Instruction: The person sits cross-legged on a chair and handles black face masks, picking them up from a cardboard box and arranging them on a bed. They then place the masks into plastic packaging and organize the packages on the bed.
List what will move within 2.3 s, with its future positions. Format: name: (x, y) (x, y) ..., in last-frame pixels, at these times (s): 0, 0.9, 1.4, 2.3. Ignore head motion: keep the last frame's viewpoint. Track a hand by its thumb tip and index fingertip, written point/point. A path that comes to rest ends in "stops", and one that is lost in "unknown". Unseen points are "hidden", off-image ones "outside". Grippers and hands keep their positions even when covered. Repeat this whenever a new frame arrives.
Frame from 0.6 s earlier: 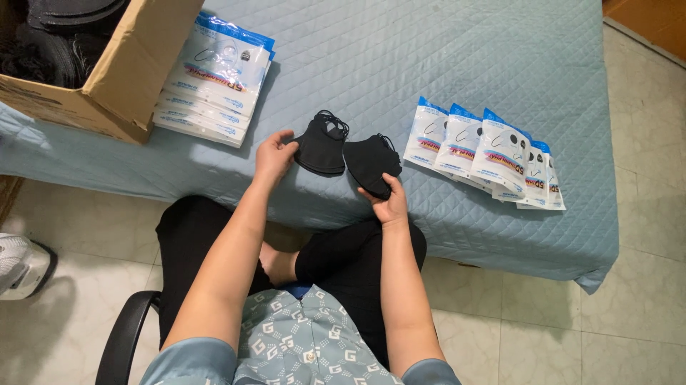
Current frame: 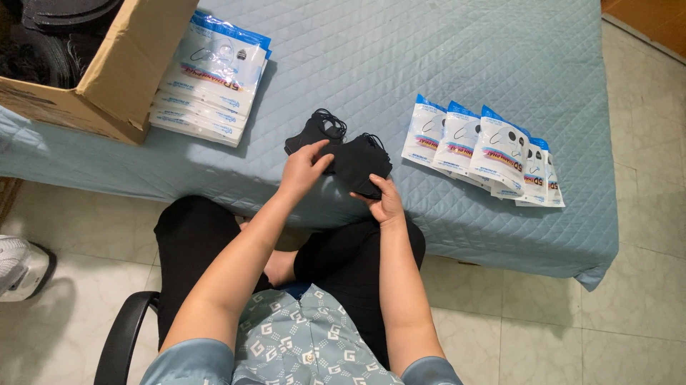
single black face mask: (357, 164) (341, 158) (318, 138) (320, 145)
left hand: (330, 156)/(327, 141) (319, 153)/(319, 148) (296, 139)/(296, 135) (295, 146)/(295, 138)

